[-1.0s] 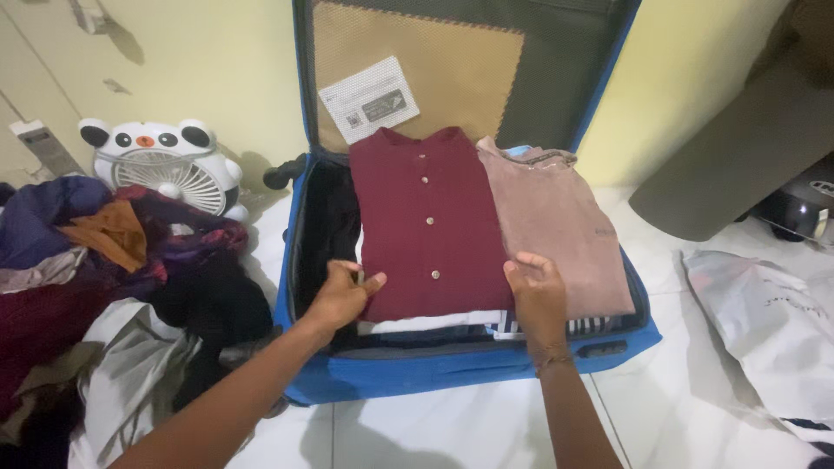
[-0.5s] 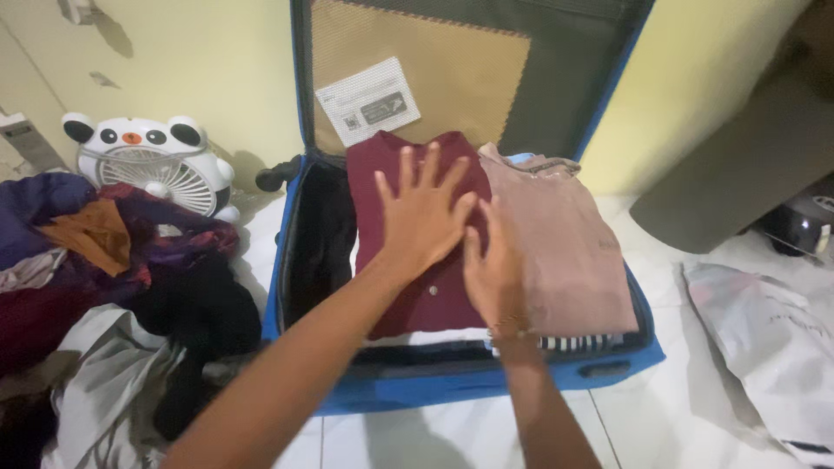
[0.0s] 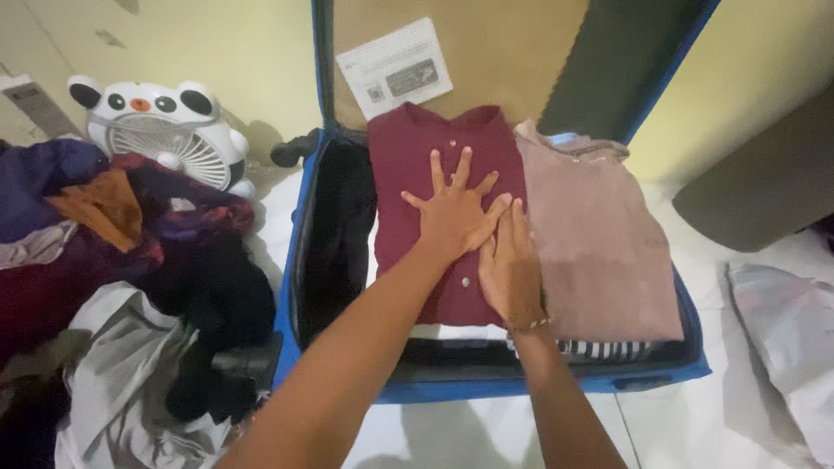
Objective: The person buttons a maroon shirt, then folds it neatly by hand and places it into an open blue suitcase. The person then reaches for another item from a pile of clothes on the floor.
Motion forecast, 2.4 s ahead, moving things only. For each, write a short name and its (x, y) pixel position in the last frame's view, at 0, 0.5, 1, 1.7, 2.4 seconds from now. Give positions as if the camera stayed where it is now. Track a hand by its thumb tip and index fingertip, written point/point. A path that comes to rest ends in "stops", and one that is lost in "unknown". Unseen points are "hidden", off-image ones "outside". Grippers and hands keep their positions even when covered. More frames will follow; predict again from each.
loose dark maroon garment: (39, 297) (39, 297) (39, 297) outside (429, 223)
left hand: (508, 206)/(494, 179) (439, 258)/(427, 214) (141, 237)/(136, 240) outside (309, 268)/(309, 215)
right hand: (489, 240)/(508, 202) (487, 236)/(512, 207) (203, 263)/(180, 227) (135, 297)/(153, 232) (554, 76)/(503, 46)

